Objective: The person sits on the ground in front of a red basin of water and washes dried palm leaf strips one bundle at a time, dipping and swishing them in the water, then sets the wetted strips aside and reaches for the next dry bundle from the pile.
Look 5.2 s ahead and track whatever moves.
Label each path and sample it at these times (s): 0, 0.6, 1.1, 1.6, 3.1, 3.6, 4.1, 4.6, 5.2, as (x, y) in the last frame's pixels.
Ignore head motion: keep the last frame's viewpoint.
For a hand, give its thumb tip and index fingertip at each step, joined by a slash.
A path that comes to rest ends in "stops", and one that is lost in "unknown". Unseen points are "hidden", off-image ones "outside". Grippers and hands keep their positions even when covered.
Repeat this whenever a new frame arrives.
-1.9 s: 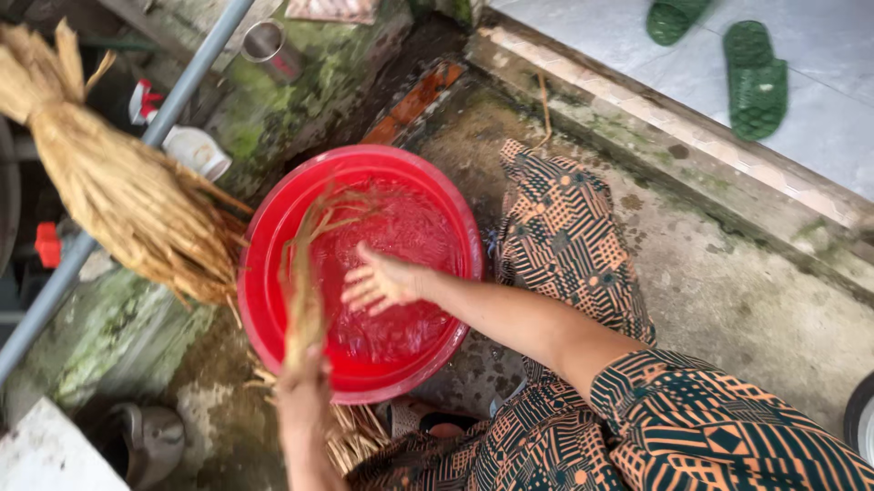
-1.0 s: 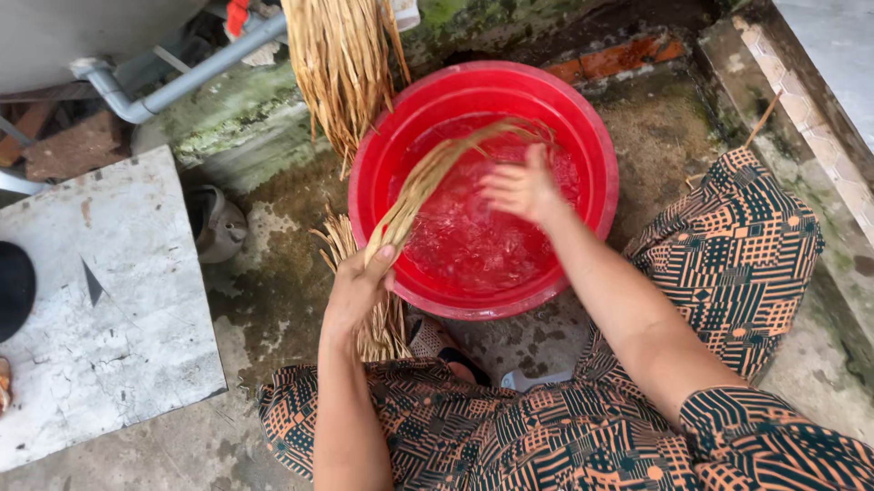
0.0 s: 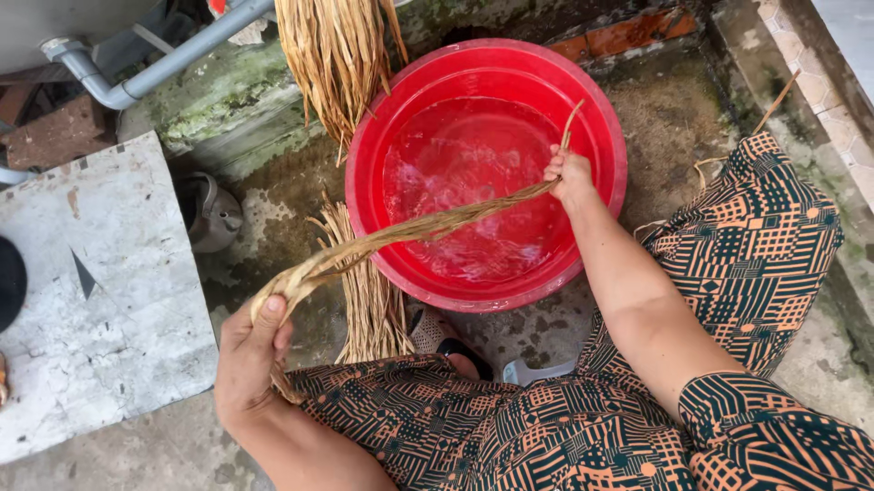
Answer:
bundle of dried palm leaf strips: (417, 229) (427, 168) (426, 144) (483, 147) (761, 154) (658, 99) stops
left hand: (276, 296)/(291, 288) (455, 226)/(456, 229) (472, 229)/(469, 245) (499, 205)/(501, 202) (634, 78)/(622, 65) (422, 155)/(417, 150) (331, 259)/(324, 260) (378, 269)/(343, 270) (359, 268)/(356, 275)
right hand: (561, 136)/(550, 133) (503, 192)/(506, 187) (495, 175)/(511, 167) (503, 186)/(498, 192) (768, 210)/(761, 201) (701, 215)/(728, 198) (589, 126)/(570, 97) (561, 159)/(545, 130) (565, 165)/(550, 135)

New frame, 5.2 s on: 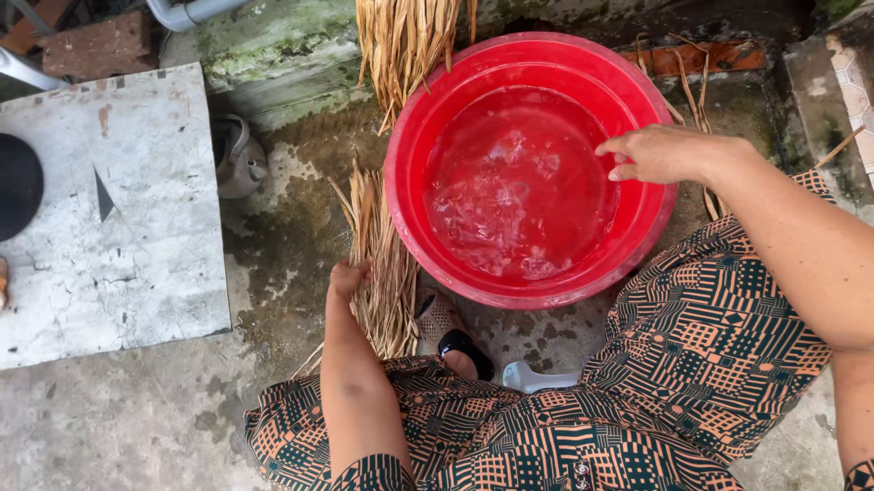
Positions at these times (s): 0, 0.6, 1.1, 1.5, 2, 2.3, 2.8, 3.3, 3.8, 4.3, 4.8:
bundle of dried palm leaf strips: hidden (228, 206) (485, 171) (488, 130) (525, 72) (489, 126) (470, 141) (507, 154) (524, 167) (584, 213) (520, 135)
left hand: (377, 250)/(372, 257) (253, 216)/(261, 219) (432, 225)/(424, 203) (407, 187)/(409, 172) (378, 166)/(352, 118) (396, 195)/(383, 158) (446, 222)/(439, 190) (477, 229)/(471, 217) (502, 189)/(514, 215) (515, 258)/(510, 256) (473, 216)/(477, 214)
right hand: (610, 181)/(599, 148) (613, 181)/(599, 153) (510, 226)/(496, 183) (570, 132)/(581, 127) (584, 144)/(592, 136) (546, 194)/(562, 176) (509, 213)/(509, 206) (510, 249)/(518, 255) (483, 189)/(485, 200) (599, 165)/(597, 170) (540, 150)/(504, 168)

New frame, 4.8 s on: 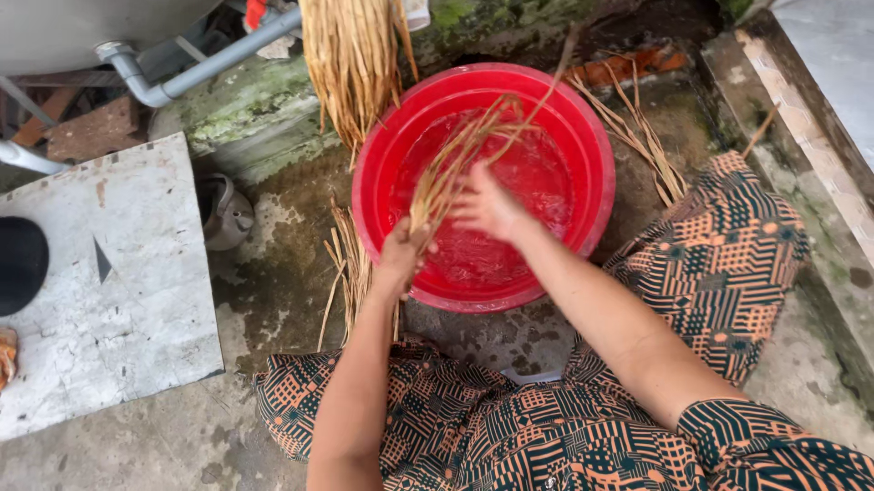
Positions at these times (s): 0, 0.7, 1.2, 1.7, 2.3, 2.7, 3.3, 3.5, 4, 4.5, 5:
bundle of dried palm leaf strips: (457, 153) (457, 179) (498, 209) (446, 161) (456, 158) (459, 163) (457, 163) (462, 175) (438, 168) (516, 211) (491, 202)
left hand: (427, 229)/(433, 228) (422, 224)/(431, 217) (487, 258)/(482, 262) (419, 236)/(424, 227) (446, 223)/(453, 227) (454, 228)/(464, 230) (449, 230)/(459, 241) (471, 240)/(477, 257) (421, 238)/(429, 242) (499, 273)/(496, 279) (487, 259)/(482, 280)
right hand: (476, 163)/(453, 185) (541, 152)/(502, 172) (477, 193)/(473, 196) (530, 150)/(480, 172) (451, 207)/(447, 216) (456, 206)/(452, 217) (448, 214)/(448, 236) (470, 209)/(462, 218) (497, 179)/(468, 209) (516, 179)/(504, 192) (469, 212)/(461, 219)

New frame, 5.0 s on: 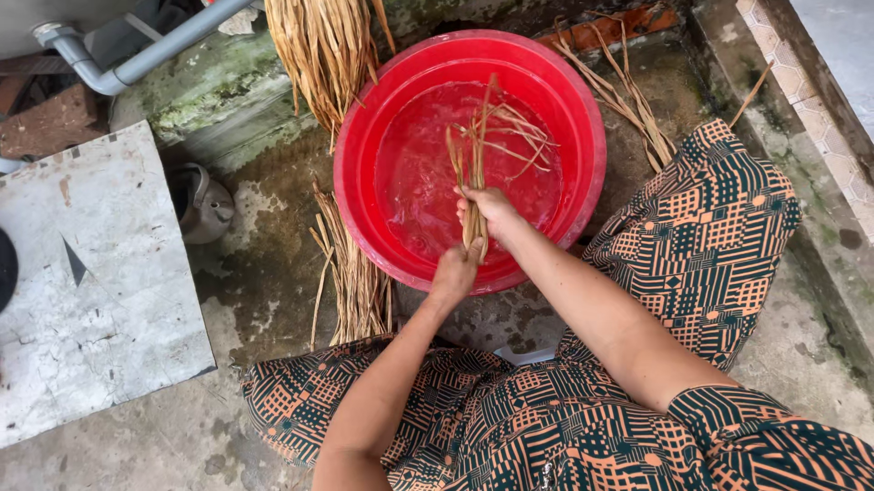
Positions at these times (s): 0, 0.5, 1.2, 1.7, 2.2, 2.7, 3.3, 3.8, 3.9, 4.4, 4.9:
bundle of dried palm leaf strips: (477, 177) (460, 154) (491, 174) (477, 146) (511, 194) (474, 189) (487, 175) (496, 208) (512, 204) (477, 171) (438, 183)
left hand: (475, 237)/(471, 259) (447, 232)/(450, 251) (435, 234)/(421, 220) (463, 187)/(448, 175) (478, 230)/(472, 232) (465, 238)/(458, 222) (446, 234)/(449, 239) (478, 251)/(473, 240) (482, 258)/(477, 246) (437, 236)/(439, 238) (430, 212)/(432, 212)
right hand: (454, 189)/(446, 196) (439, 187)/(429, 192) (540, 102)/(527, 104) (458, 168)/(453, 165) (539, 119)/(525, 129) (464, 176)/(459, 178) (551, 105)/(511, 116) (493, 163)/(490, 166) (513, 143)/(505, 148) (546, 116)/(500, 133) (492, 174)/(477, 180)

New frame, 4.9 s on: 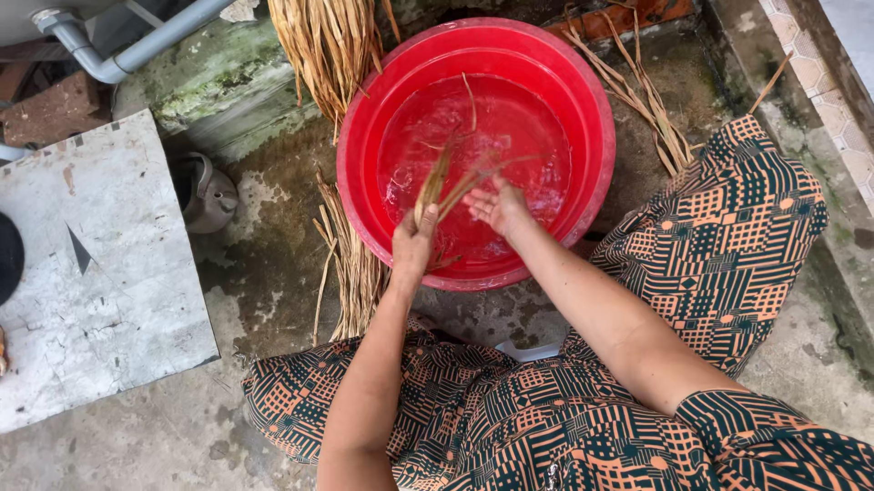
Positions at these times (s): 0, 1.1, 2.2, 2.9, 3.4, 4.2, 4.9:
bundle of dried palm leaf strips: (441, 177) (515, 194) (397, 139) (486, 140) (482, 144) (457, 115) (474, 130)
left hand: (433, 207)/(435, 206) (462, 254)/(464, 255) (382, 189)/(396, 199) (428, 188)/(407, 184) (478, 197)/(477, 213) (439, 156)/(466, 165) (490, 201)/(497, 214)
right hand: (497, 168)/(481, 174) (579, 98)/(554, 118) (548, 105)/(498, 116) (490, 158)/(498, 155) (493, 160)/(493, 168) (440, 178)/(433, 177) (485, 178)/(479, 184)

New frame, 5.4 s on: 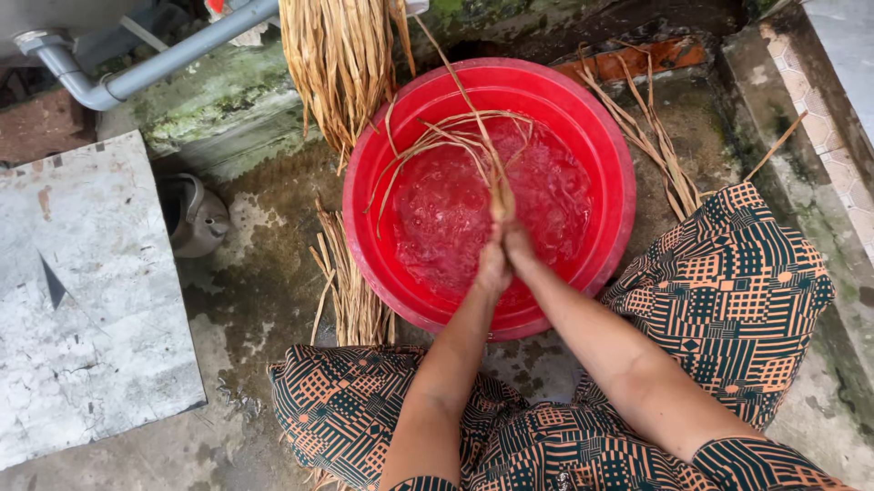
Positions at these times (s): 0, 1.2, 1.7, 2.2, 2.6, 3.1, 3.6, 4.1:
bundle of dried palm leaf strips: (492, 161) (501, 190) (564, 208) (827, 192) (714, 230) hidden hidden hidden
left hand: (487, 211)/(513, 211) (493, 239)/(499, 241) (452, 200)/(459, 199) unknown
right hand: (493, 200)/(483, 215) (479, 290)/(481, 289) (675, 207)/(683, 204) (831, 212)/(819, 208) (718, 285)/(736, 278) (699, 134)/(688, 104) (553, 203)/(538, 171) (564, 203)/(551, 171)

